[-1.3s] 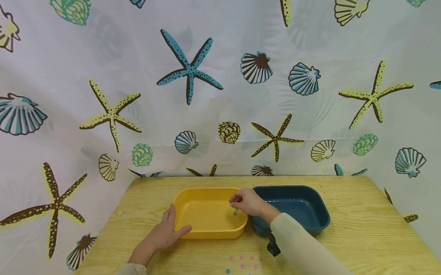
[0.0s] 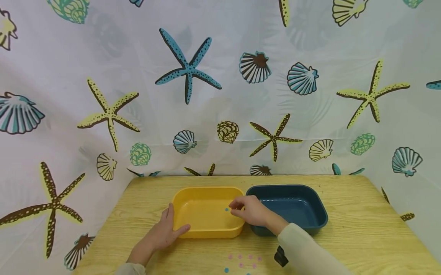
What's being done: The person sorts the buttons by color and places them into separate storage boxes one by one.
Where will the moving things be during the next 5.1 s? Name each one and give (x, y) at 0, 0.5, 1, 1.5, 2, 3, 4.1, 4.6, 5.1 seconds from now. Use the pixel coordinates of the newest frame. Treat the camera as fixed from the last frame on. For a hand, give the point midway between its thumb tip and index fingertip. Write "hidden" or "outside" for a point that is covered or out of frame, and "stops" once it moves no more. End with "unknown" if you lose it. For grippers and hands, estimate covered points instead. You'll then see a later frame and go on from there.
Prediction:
small blue button: (248, 274) (248, 274) (248, 274) (248, 274) (248, 274) (247, 273) (248, 256) (242, 234) (237, 221)
right hand: (218, 202) (225, 220) (235, 250) (233, 259) (233, 261) (233, 260) (235, 243) (228, 224) (223, 212)

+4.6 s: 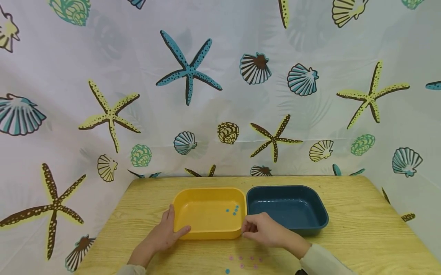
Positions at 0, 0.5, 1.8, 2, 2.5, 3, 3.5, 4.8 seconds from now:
small blue button: (243, 235) (237, 221) (226, 210) (224, 210) (223, 220) stops
right hand: (229, 225) (224, 213) (213, 201) (212, 201) (211, 200) (217, 205) (221, 223) (214, 256)

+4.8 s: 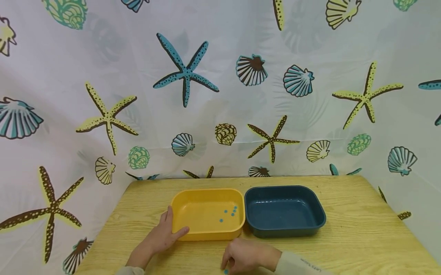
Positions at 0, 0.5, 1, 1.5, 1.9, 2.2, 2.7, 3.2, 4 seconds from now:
small blue button: (226, 272) (226, 272) (225, 271) (226, 272) (229, 266) (234, 256) (242, 236) (245, 217) (235, 211)
right hand: (213, 257) (212, 257) (212, 257) (214, 257) (219, 251) (222, 244) (228, 226) (231, 209) (222, 203)

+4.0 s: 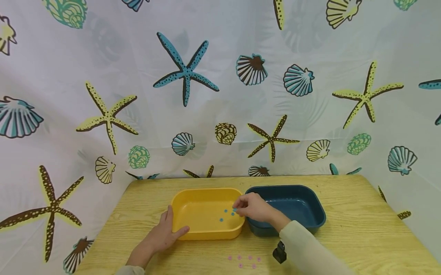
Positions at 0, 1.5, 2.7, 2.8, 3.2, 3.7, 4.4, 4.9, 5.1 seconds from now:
small blue button: (235, 210) (226, 213) stops
left hand: (172, 208) (172, 208) (181, 203) (187, 205) (209, 224) (222, 246) stops
right hand: (222, 202) (219, 198) (257, 198) (262, 197) (279, 194) (290, 198) stops

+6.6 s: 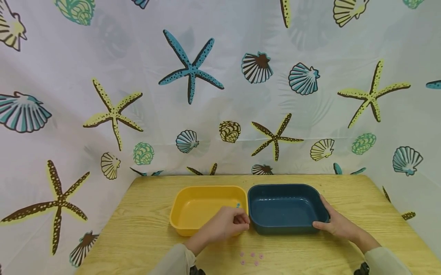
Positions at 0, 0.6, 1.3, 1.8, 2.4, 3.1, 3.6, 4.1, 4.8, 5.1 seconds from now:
small pink button: (248, 225) (253, 209) (256, 203) (257, 202) (258, 213) stops
left hand: (235, 217) (240, 202) (243, 197) (243, 195) (244, 192) (244, 214) (236, 238) (231, 243) stops

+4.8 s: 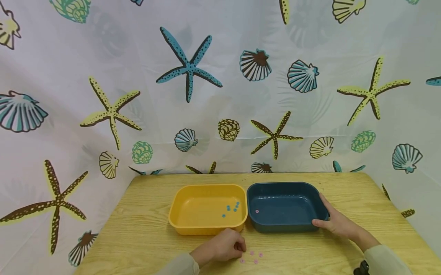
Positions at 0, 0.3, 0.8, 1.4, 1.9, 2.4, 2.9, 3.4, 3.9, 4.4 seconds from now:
small pink button: (243, 253) (242, 253) (242, 254) (245, 250) (249, 234) (255, 218) (261, 210) (263, 207) stops
left hand: (230, 242) (229, 242) (228, 242) (232, 239) (235, 224) (242, 210) (247, 203) (249, 201) stops

